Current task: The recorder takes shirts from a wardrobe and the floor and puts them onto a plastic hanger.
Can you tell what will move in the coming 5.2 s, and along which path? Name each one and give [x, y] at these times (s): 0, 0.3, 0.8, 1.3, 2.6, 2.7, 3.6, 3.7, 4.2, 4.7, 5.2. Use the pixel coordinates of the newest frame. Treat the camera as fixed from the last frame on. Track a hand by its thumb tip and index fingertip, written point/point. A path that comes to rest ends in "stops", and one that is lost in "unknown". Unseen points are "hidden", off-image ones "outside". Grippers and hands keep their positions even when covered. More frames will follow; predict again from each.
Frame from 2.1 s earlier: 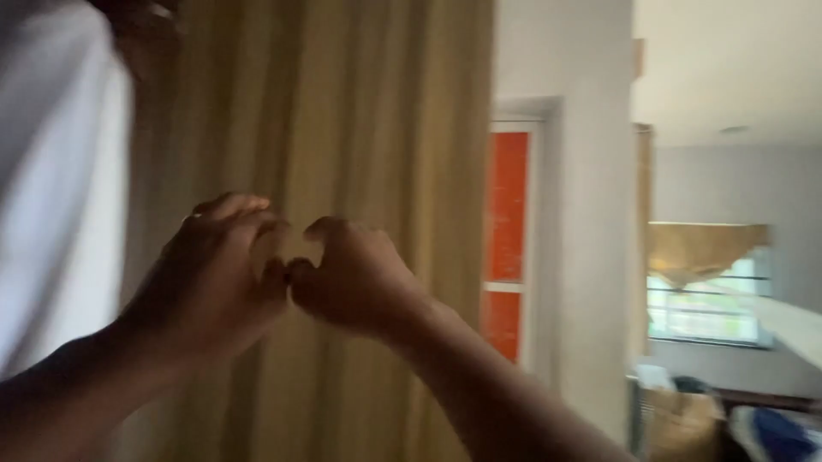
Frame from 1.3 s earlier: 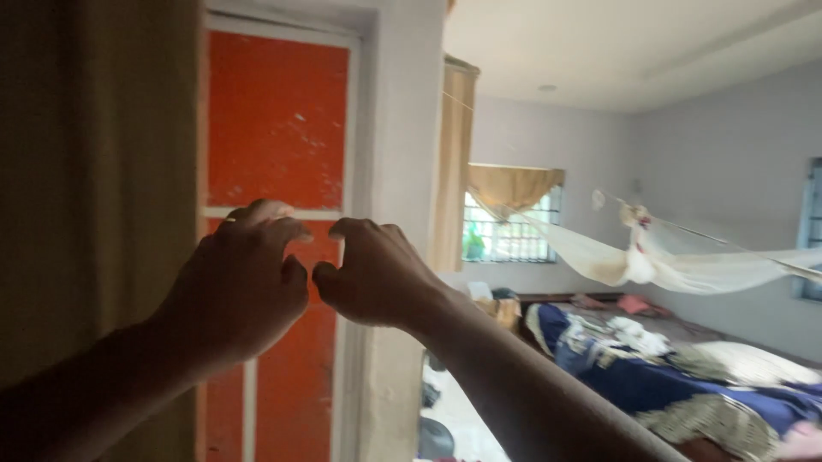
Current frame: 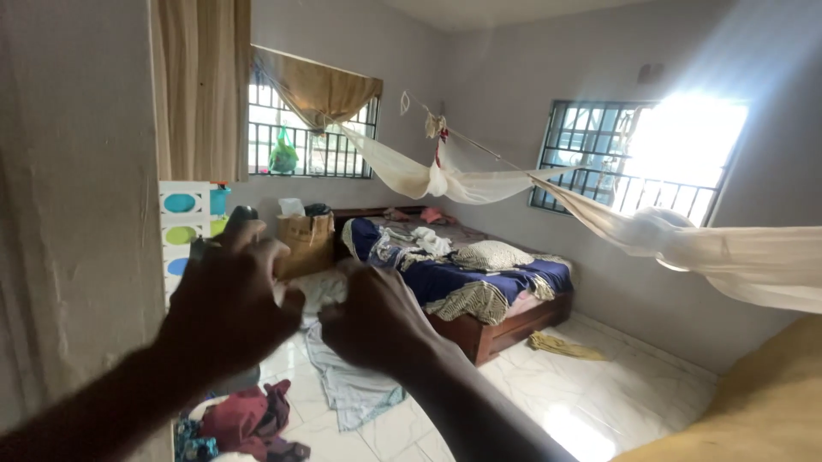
left hand: [294, 298]/[273, 258] [314, 288]/[288, 255] [343, 286]/[333, 256] [383, 280]/[372, 261] [381, 275]/[372, 257] [379, 275]/[371, 252] [399, 262]/[390, 243] [400, 260]/[391, 244] [397, 261]/[388, 247] [383, 250]/[378, 238] [371, 243]/[363, 234]
right hand: [332, 315]/[337, 283] [335, 293]/[339, 273] [357, 286]/[355, 275] [406, 281]/[402, 272] [396, 279]/[398, 268] [391, 277]/[395, 263] [409, 264]/[412, 258] [413, 265]/[415, 259] [414, 264]/[415, 259] [394, 257]/[396, 252] [383, 246]/[383, 243]

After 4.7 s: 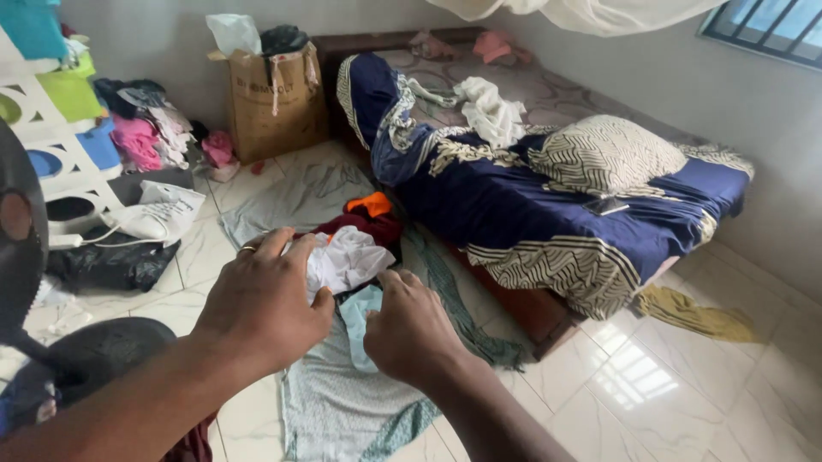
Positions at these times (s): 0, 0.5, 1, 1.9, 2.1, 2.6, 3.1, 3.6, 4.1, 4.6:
left hand: [324, 292]/[312, 227] [300, 226]/[279, 179] [328, 161]/[313, 122] [324, 118]/[312, 84] [320, 109]/[310, 79] [302, 81]/[296, 50] [313, 75]/[308, 47] [332, 56]/[331, 29] [347, 61]/[351, 39] [356, 48]/[366, 31]
right hand: [372, 312]/[386, 271] [343, 235]/[353, 208] [362, 173]/[367, 156] [347, 125]/[353, 112] [329, 111]/[341, 99] [308, 78]/[326, 70] [324, 79]/[336, 68] [338, 57]/[349, 49] [349, 63]/[365, 54] [374, 63]/[388, 52]

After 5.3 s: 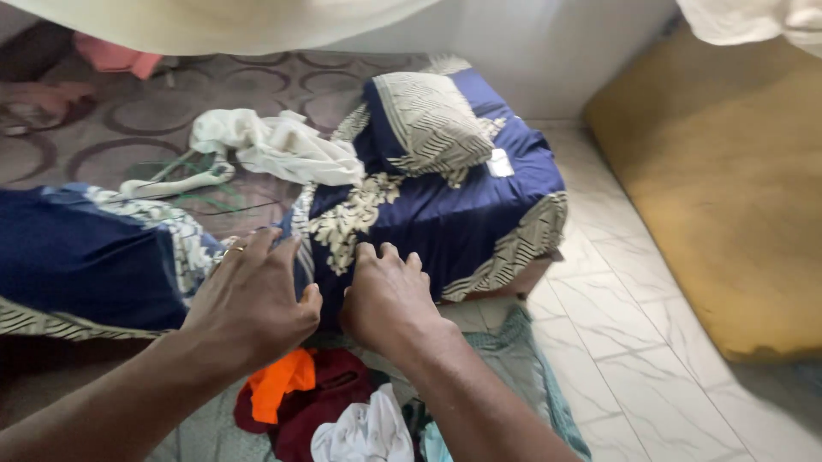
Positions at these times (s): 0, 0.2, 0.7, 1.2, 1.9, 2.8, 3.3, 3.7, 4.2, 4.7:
light blue garment: [437, 445] [437, 445] [437, 445] [437, 445] [437, 445] [437, 445] [437, 445] [437, 445] [468, 447] [469, 449]
left hand: [317, 294]/[285, 240] [349, 314]/[319, 261] [417, 362]/[394, 295] [482, 408]/[465, 339] [485, 421]/[479, 368] [459, 456]/[460, 431] outside/[452, 461] outside/[440, 461] outside/[420, 450] [438, 445]/[425, 418]
right hand: [349, 299]/[368, 254] [380, 327]/[399, 277] [458, 385]/[478, 334] [508, 443]/[527, 389] [543, 460]/[570, 406] outside outside outside outside/[457, 458] outside

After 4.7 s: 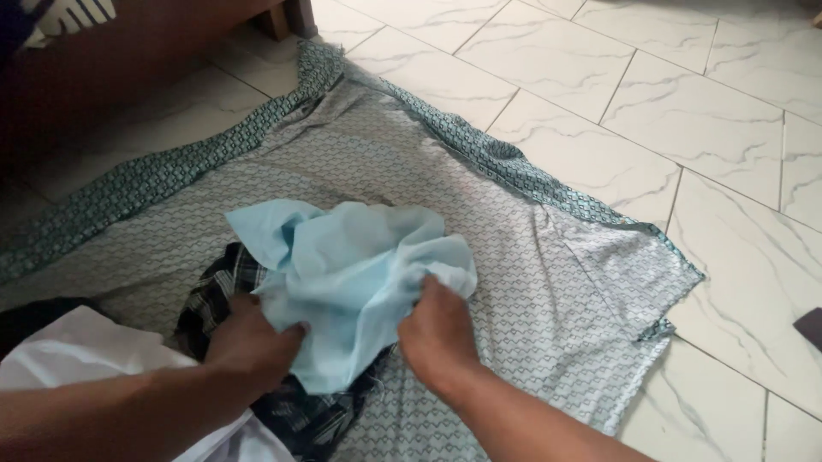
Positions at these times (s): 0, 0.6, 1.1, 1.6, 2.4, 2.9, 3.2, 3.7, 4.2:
light blue garment: [353, 282] [483, 223] [487, 292] [723, 139] stops
dark plaid shorts: [276, 372] [296, 330] [299, 332] [245, 253] hidden hidden hidden hidden hidden
left hand: [306, 330]/[256, 310] [282, 313]/[280, 328] [329, 299]/[312, 314] [211, 175]/[236, 188] unknown
right hand: [415, 312]/[413, 297] [595, 217]/[575, 216] [568, 275]/[541, 262] [376, 312]/[421, 216] unknown

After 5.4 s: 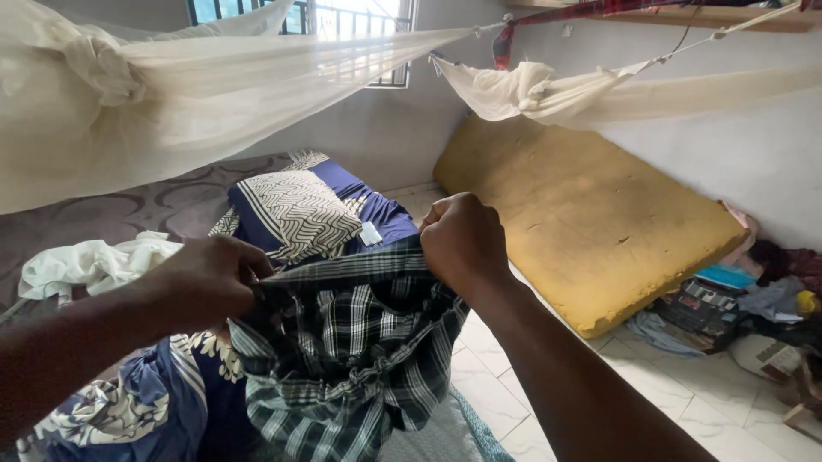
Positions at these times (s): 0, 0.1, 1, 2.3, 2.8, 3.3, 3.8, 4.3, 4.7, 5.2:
dark plaid shorts: [347, 353] [351, 351] [335, 330] [327, 345] [282, 337] [344, 338] [285, 331] [311, 317] [296, 318] [278, 325]
left hand: [258, 300]/[275, 287] [259, 284]/[276, 273] [297, 241]/[283, 262] [246, 234]/[240, 228] [272, 231]/[266, 218] [243, 285]/[269, 270] [194, 241]/[205, 242] [195, 220]/[220, 236] [230, 231]/[202, 244] [221, 240]/[213, 240]
right hand: [438, 226]/[430, 233] [438, 227]/[425, 235] [409, 245]/[423, 232] [394, 302]/[374, 268] [336, 245]/[325, 228] [386, 229]/[391, 213] [420, 229]/[403, 224] [422, 198]/[409, 184] [416, 206]/[387, 211] [393, 217]/[455, 233]

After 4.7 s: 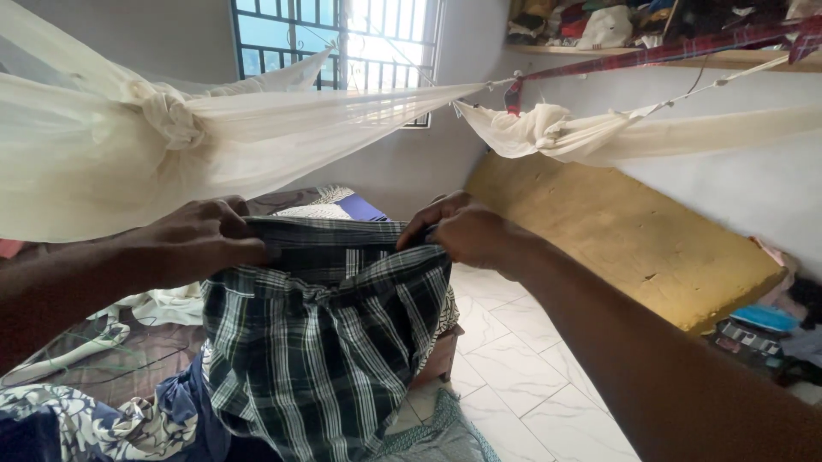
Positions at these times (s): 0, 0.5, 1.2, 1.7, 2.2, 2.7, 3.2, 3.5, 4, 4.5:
dark plaid shorts: [324, 339] [309, 344] [339, 345] [339, 351] [340, 347] [324, 340] [321, 335] [315, 332] [321, 335] [314, 336]
left hand: [271, 260]/[246, 272] [264, 268]/[257, 268] [264, 294]/[278, 263] [251, 268]/[271, 264] [248, 263]/[274, 262] [281, 270]/[307, 264] [293, 253]/[314, 241] [296, 218]/[311, 226] [298, 245]/[308, 264] [288, 244]/[300, 234]
right hand: [432, 241]/[406, 245] [411, 250]/[466, 265] [440, 246]/[438, 229] [384, 270]/[380, 256] [361, 285]/[345, 267] [336, 263]/[314, 242] [311, 264]/[315, 243] [313, 256]/[317, 238] [306, 275]/[330, 251] [295, 275]/[307, 252]

